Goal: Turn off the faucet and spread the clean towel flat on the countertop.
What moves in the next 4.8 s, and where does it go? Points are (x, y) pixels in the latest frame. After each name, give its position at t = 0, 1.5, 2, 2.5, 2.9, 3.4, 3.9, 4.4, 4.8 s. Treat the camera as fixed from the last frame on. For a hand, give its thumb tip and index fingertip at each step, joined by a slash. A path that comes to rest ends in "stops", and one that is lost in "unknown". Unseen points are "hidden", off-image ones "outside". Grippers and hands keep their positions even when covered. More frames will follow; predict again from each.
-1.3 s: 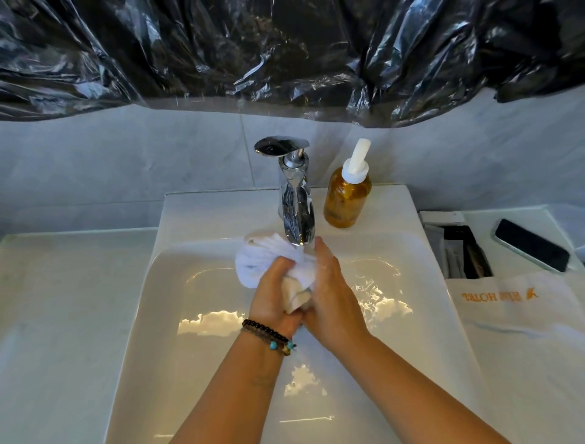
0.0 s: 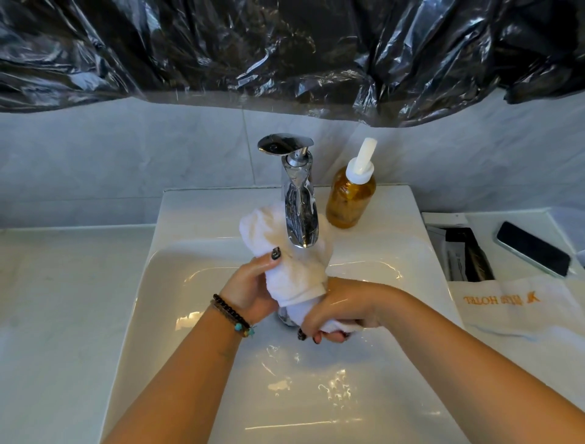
white towel: (292, 270) (254, 278) (243, 304) (293, 298) (274, 339) (272, 386) (290, 405) (355, 353) (354, 328)
chrome faucet handle: (284, 144) (284, 144) (284, 144) (276, 142) (276, 162) stops
left hand: (292, 263)/(311, 248) (260, 259)/(266, 256) (249, 280)/(251, 284) (270, 257)/(306, 258) (297, 317)/(325, 324) (328, 388)/(323, 350) (342, 368)/(326, 360) (390, 339)/(362, 311) (388, 299)/(336, 273)
right hand: (301, 331)/(309, 328) (286, 278)/(279, 289) (299, 253)/(284, 255) (280, 153)/(275, 124) (326, 252)/(286, 227) (338, 326)/(285, 289) (324, 325)/(301, 307) (381, 325)/(385, 292) (428, 374)/(458, 313)

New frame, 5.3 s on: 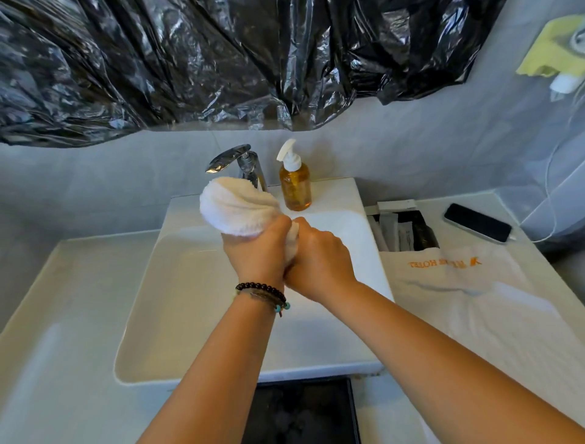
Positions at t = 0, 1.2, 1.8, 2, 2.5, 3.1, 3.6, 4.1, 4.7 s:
white towel: (251, 215) (186, 254) outside outside outside outside outside outside hidden
left hand: (289, 220)/(267, 210) (171, 239)/(180, 228) outside outside outside unknown
right hand: (273, 253)/(287, 223) (197, 243)/(204, 242) outside outside outside outside outside outside unknown

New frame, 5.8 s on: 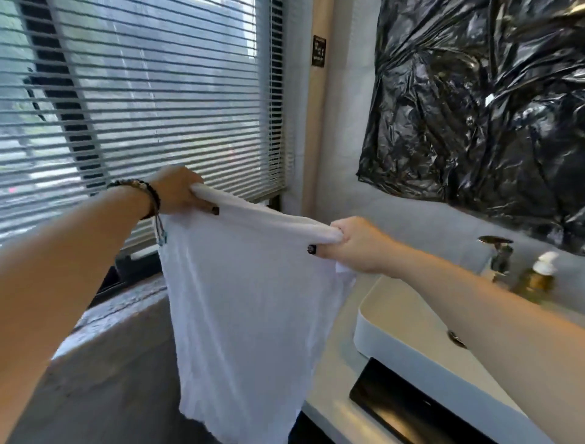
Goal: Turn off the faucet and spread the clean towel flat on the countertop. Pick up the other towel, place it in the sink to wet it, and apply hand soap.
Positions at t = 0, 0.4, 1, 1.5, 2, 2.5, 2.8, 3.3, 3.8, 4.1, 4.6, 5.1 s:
white towel: (249, 311) (275, 278) (304, 286) (305, 307) (303, 309) (297, 312) (296, 311) (321, 281) stops
left hand: (218, 211)/(195, 203) (260, 215)/(247, 202) (303, 229)/(295, 229) (302, 247)/(300, 242) (259, 315)/(258, 306) (230, 297)/(231, 295) (226, 314)/(223, 317) (256, 307)/(257, 297) (389, 352)/(404, 346) outside/(545, 441) outside outside
right hand: (311, 248)/(337, 252) (324, 240)/(345, 238) (360, 247)/(369, 247) (361, 264)/(371, 257) (311, 330)/(320, 322) (315, 357)/(328, 358) (301, 367)/(305, 374) (311, 356)/(314, 357) (421, 393)/(431, 376) outside outside outside

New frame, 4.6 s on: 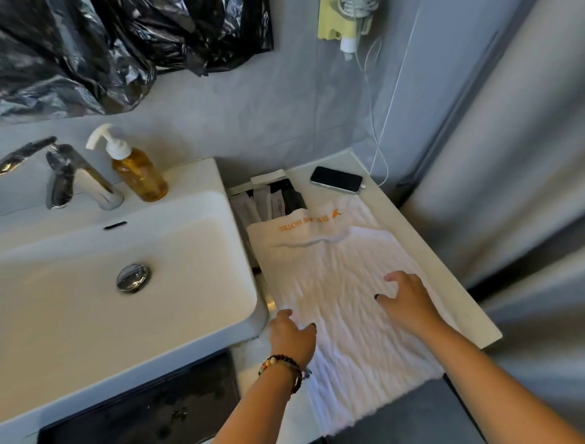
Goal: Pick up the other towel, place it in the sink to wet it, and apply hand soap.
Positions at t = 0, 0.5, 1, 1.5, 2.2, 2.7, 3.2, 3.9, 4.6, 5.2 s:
white towel with orange hotel logo: (352, 311) (353, 307) (358, 334) (217, 355) outside (35, 348) (104, 342) (95, 324) (75, 281) (75, 283)
amber soap pump bottle: (137, 172) (137, 172) (137, 172) (137, 172) (137, 172) (137, 172) (137, 172) (137, 172) (132, 178) (126, 176)
left hand: (312, 325)/(289, 311) (328, 335)/(329, 340) (334, 305)/(338, 297) (165, 265)/(166, 165) outside outside/(20, 288) (112, 286)/(123, 270) (86, 273)/(90, 264) (63, 260)/(56, 286) (56, 269)/(78, 285)
right hand: (376, 294)/(383, 278) (394, 306)/(406, 303) (361, 308)/(367, 313) (208, 272)/(207, 122) outside (104, 294)/(105, 295) (109, 303)/(131, 304) (133, 285)/(116, 276) (83, 132)/(83, 149) (90, 142)/(81, 146)

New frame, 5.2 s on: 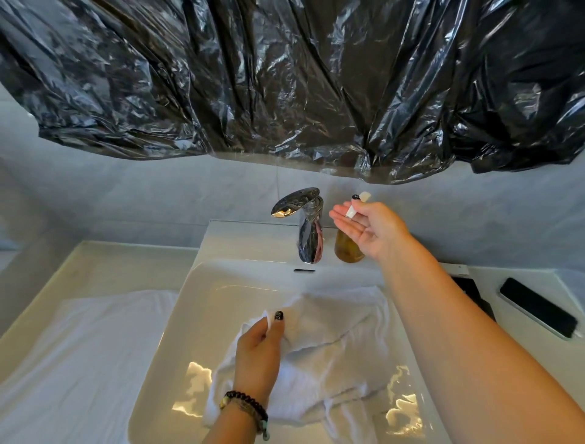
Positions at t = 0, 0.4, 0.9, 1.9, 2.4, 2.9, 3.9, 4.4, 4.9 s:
white towel with orange hotel logo: (315, 357) (302, 387) (309, 402) (368, 370) (368, 370) (368, 370) (292, 350) (294, 350) (286, 363)
amber soap pump bottle: (351, 238) (354, 242) (326, 319) (355, 287) (368, 230) (370, 234) (363, 230) stops
left hand: (278, 314)/(286, 337) (250, 327)/(273, 326) (273, 332)/(288, 336) (348, 292)/(346, 310) (377, 195)/(371, 201) (394, 194)/(370, 210) (256, 368)/(259, 331) (265, 403)/(259, 336) (268, 417)/(257, 333)
right hand: (348, 204)/(340, 206) (345, 253)/(327, 262) (354, 308)/(347, 304) (396, 329)/(378, 333) (381, 353)/(366, 357) (376, 344)/(361, 347) (247, 360)/(278, 326) (263, 353)/(284, 318) (290, 366)/(305, 324)

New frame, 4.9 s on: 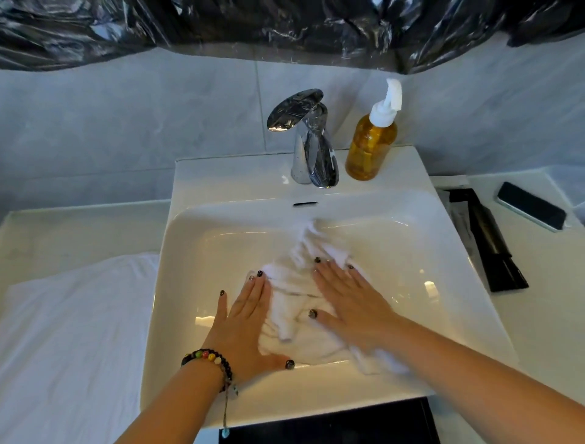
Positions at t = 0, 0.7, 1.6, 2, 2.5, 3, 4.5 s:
white towel with orange hotel logo: (315, 307) (316, 291) (303, 295) (297, 301) (317, 296) (328, 291) (342, 273)
chrome faucet handle: (294, 110) (294, 110) (294, 110) (297, 106) (302, 94) stops
left hand: (296, 359)/(265, 279) (285, 334)/(263, 279) (290, 308)/(277, 268) (282, 156)/(303, 135) (276, 302)/(259, 274) (286, 273)/(274, 271) (288, 241)/(280, 269)
right hand: (312, 307)/(315, 261) (262, 294)/(288, 261) (298, 286)/(319, 254) (304, 266)/(320, 238) (279, 296)/(284, 254) (354, 279)/(383, 253) (346, 249)/(352, 260)

